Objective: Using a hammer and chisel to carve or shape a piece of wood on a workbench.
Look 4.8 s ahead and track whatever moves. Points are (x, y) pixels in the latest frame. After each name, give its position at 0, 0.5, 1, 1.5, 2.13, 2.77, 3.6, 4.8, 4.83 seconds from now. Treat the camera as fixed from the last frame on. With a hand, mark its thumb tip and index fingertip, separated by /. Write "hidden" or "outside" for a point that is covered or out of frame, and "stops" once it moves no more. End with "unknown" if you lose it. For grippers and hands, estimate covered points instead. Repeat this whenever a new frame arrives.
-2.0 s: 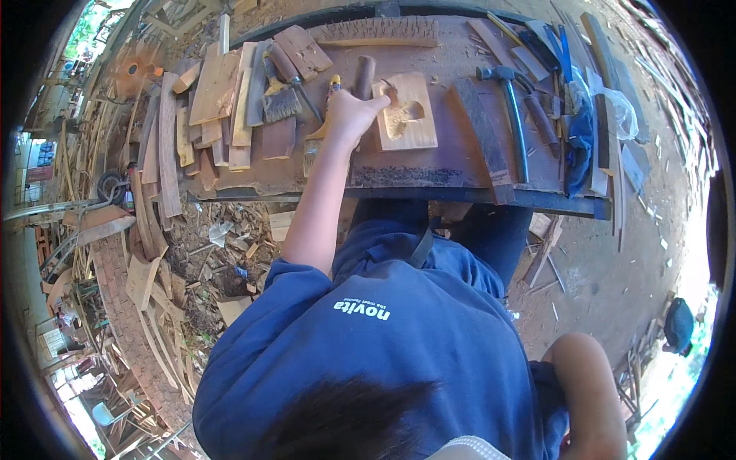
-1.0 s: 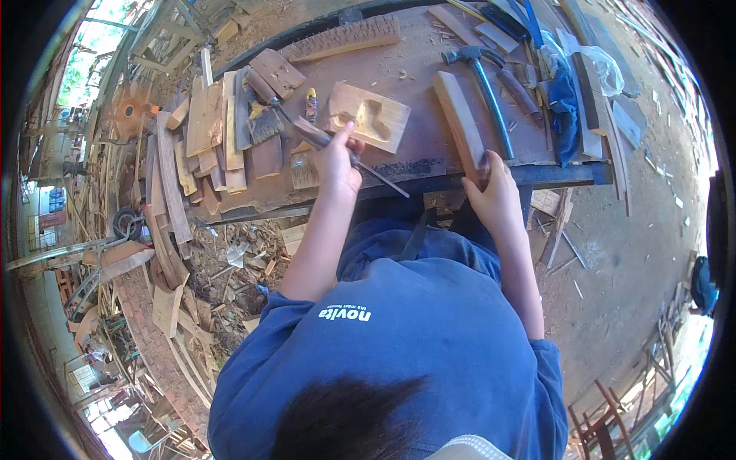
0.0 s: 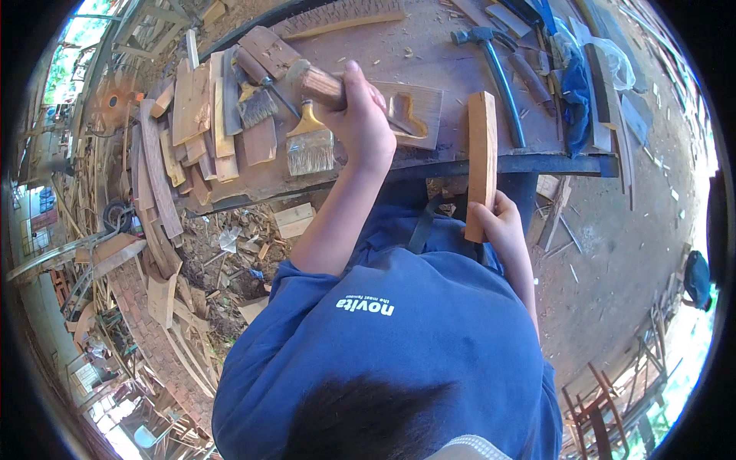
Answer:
wooden-handled chisel: (333, 93) (355, 90) (394, 87) (380, 85) (394, 72) (440, 68) (451, 71) (405, 73) (417, 82)
long wooden mallet stick: (482, 164) (483, 164) (482, 163) (484, 162) (482, 157) (511, 22) (458, 46) (526, 170) (523, 174)
left hand: (350, 65)/(351, 80) (374, 61)/(377, 82) (417, 74)/(401, 74) (398, 72)/(383, 74) (420, 61)/(393, 55) (457, 70)/(427, 58) (463, 71)/(437, 55) (416, 85)/(397, 72) (422, 97)/(405, 80)
right hand: (473, 205)/(474, 199) (470, 204)/(478, 192) (470, 208)/(477, 198) (472, 207)/(480, 200) (472, 206)/(480, 196) (576, 120)/(574, 81) (557, 120)/(561, 57) (536, 205)/(536, 198) (530, 207)/(529, 201)

